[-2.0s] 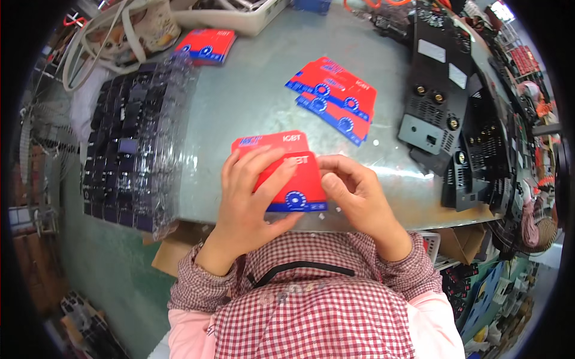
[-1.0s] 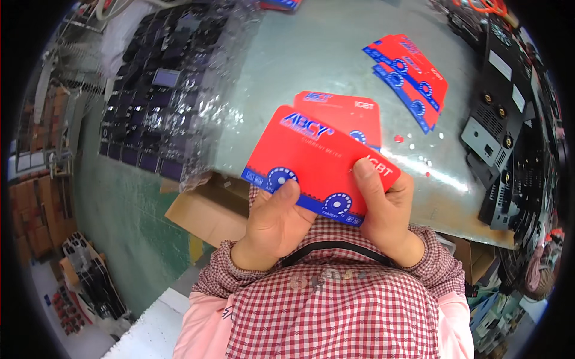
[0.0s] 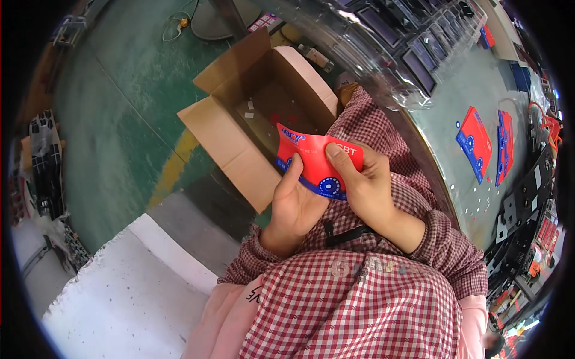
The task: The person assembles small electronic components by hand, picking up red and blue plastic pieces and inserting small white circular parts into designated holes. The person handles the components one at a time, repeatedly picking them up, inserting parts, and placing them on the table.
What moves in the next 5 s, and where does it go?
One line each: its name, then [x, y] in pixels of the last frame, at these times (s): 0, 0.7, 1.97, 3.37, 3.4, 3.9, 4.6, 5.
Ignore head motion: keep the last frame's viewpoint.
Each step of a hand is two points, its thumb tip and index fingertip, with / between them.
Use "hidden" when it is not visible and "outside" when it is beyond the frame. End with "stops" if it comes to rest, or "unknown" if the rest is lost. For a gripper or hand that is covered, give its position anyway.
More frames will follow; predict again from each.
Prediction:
red and blue plastic panel label: [316, 162] [318, 150] [321, 138] [313, 124] [314, 121] [295, 123] [268, 130] [276, 136]
left hand: [291, 155]/[316, 137] [279, 146]/[299, 144] [285, 147]/[304, 129] [314, 151]/[322, 128] [314, 150]/[321, 128] [292, 130]/[300, 112] [269, 146]/[272, 119] [289, 152]/[282, 124]
right hand: [332, 147]/[327, 161] [335, 138]/[331, 148] [345, 128]/[340, 140] [336, 110]/[326, 113] [337, 109]/[326, 112] [328, 112]/[320, 109] [332, 132]/[324, 127] [323, 148]/[324, 134]

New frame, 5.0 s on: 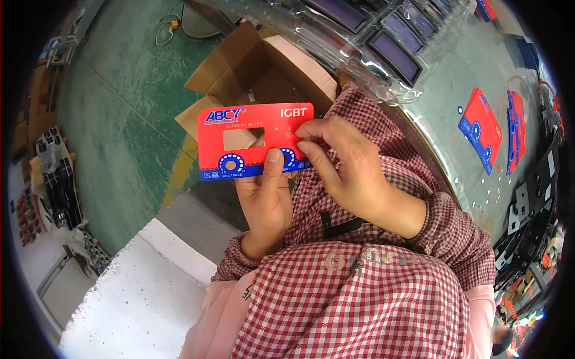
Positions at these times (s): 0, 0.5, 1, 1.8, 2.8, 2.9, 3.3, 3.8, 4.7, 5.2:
red and blue plastic panel label: [256, 141] [255, 149] [255, 152] [256, 144] [256, 148] [258, 148] [260, 149] [257, 155] [263, 156] [259, 151]
left hand: [271, 156]/[263, 126] [286, 162]/[267, 128] [285, 161]/[271, 129] [282, 161]/[266, 126] [282, 172]/[268, 136] [284, 170]/[270, 135] [291, 171]/[278, 141] [280, 177]/[268, 144] [287, 177]/[278, 148] [269, 182]/[262, 149]
right hand: [306, 149]/[305, 134] [304, 154]/[306, 136] [305, 152]/[308, 140] [301, 160]/[294, 137] [300, 169]/[302, 148] [304, 170]/[304, 148] [312, 173]/[309, 149] [310, 170]/[309, 155] [319, 184]/[319, 166] [375, 161]/[372, 167]

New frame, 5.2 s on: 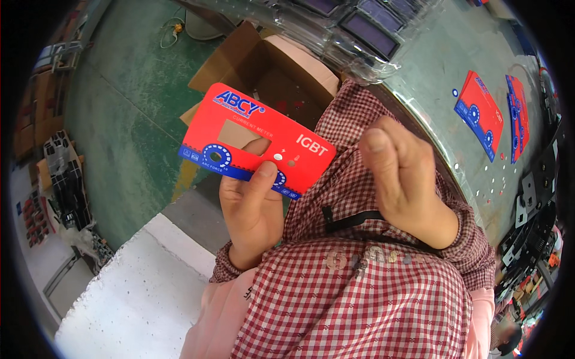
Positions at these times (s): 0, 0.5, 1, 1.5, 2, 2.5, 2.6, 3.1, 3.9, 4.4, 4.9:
red and blue plastic panel label: [256, 142] [283, 153] [277, 142] [278, 154] [327, 166] [429, 129] [457, 116] [514, 101] stops
red and blue plastic panel label: [480, 115] [480, 115] [480, 115] [480, 115] [480, 115] [480, 115] [480, 115] [480, 115] [485, 118] [484, 121] [502, 132]
left hand: [263, 168]/[256, 137] [307, 188]/[300, 142] [298, 175]/[289, 134] [306, 186]/[295, 151] [369, 200]/[371, 172] [455, 152]/[456, 134] [490, 129]/[482, 114] [522, 124]/[498, 101] [470, 134]/[499, 99] [469, 127]/[501, 100] [502, 129]/[508, 112]
right hand: [364, 142]/[363, 150] [338, 162]/[340, 124] [335, 178]/[332, 153] [336, 175]/[344, 164] [388, 190]/[414, 176] [489, 204]/[504, 208] [496, 200]/[504, 198] [492, 202]/[490, 200] [498, 172]/[494, 170] [494, 164]/[490, 162] [492, 166]/[489, 167]

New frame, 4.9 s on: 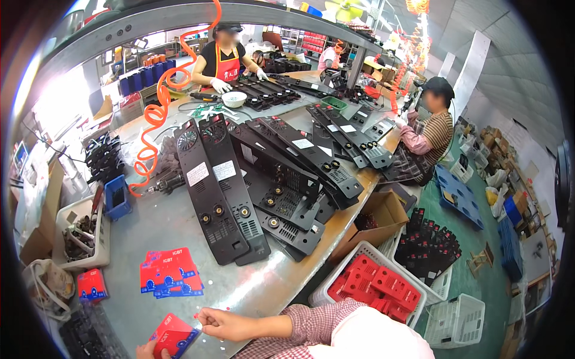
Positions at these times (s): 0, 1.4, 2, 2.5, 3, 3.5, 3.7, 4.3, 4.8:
red and blue plastic panel label: [172, 337] [206, 346] [204, 347] outside outside outside outside outside outside
left hand: [166, 350]/[156, 341] [194, 350]/[190, 336] [188, 351]/[188, 334] outside outside outside outside outside outside
right hand: [203, 330]/[207, 327] [203, 329]/[202, 328] [197, 330]/[198, 327] outside outside outside outside outside outside

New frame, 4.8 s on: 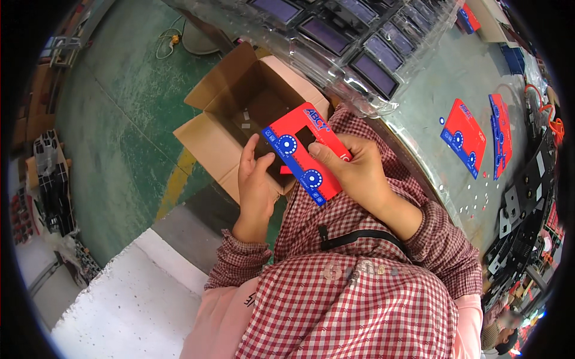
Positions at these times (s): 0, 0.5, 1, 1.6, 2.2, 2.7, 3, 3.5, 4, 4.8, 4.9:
red and blue plastic panel label: [307, 153] [302, 159] [306, 153] [306, 141] [308, 139] [304, 140] [292, 145] [288, 155] [289, 155] [277, 149] [276, 150]
left hand: [267, 147]/[270, 134] [276, 156]/[286, 131] [269, 151]/[282, 142] [305, 172]/[316, 154] [299, 167]/[309, 155] [271, 159]/[279, 148] [302, 167]/[306, 146] [293, 174]/[300, 141] [295, 169]/[305, 144] [288, 169]/[288, 146] [287, 166]/[285, 140]
right hand: [315, 148]/[313, 150] [312, 152]/[310, 154] [316, 145]/[313, 149] [317, 134]/[314, 138] [318, 136]/[317, 141] [335, 121]/[316, 142] [323, 136]/[312, 147] [317, 157]/[315, 161] [318, 157]/[321, 150] [314, 163]/[315, 152] [324, 149]/[324, 138]

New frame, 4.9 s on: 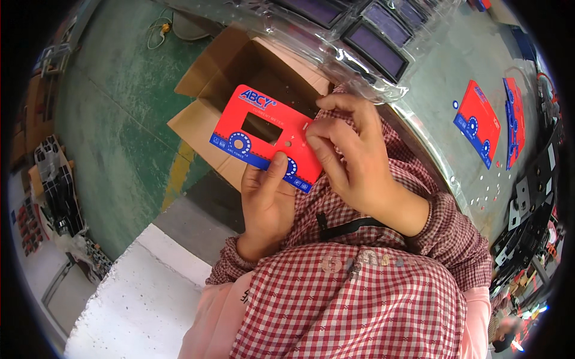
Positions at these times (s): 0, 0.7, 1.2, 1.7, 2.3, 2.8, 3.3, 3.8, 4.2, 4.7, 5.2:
red and blue plastic panel label: [269, 138] [270, 153] [262, 150] [244, 206] [515, 121] stops
red and blue plastic panel label: [478, 123] [478, 123] [478, 123] [478, 123] [478, 123] [478, 123] [483, 133] [483, 155] [337, 179] [279, 162] [263, 144]
left hand: [280, 157]/[278, 127] [293, 172]/[295, 136] [285, 167]/[290, 151] [259, 227]/[255, 176] [513, 163]/[498, 131] [462, 136]/[497, 91] [467, 137]/[498, 116] [501, 179]/[479, 67] [335, 170]/[350, 120] [250, 146]/[267, 113] [275, 171]/[272, 125]
right hand: [320, 137]/[319, 125] [306, 148]/[305, 136] [316, 170]/[314, 153] [353, 166]/[352, 153] [352, 167]/[338, 146] [362, 184]/[355, 168] [507, 147]/[522, 137] [509, 185]/[504, 175] [367, 186]/[365, 170] [282, 149]/[292, 140] [288, 136]/[288, 137]

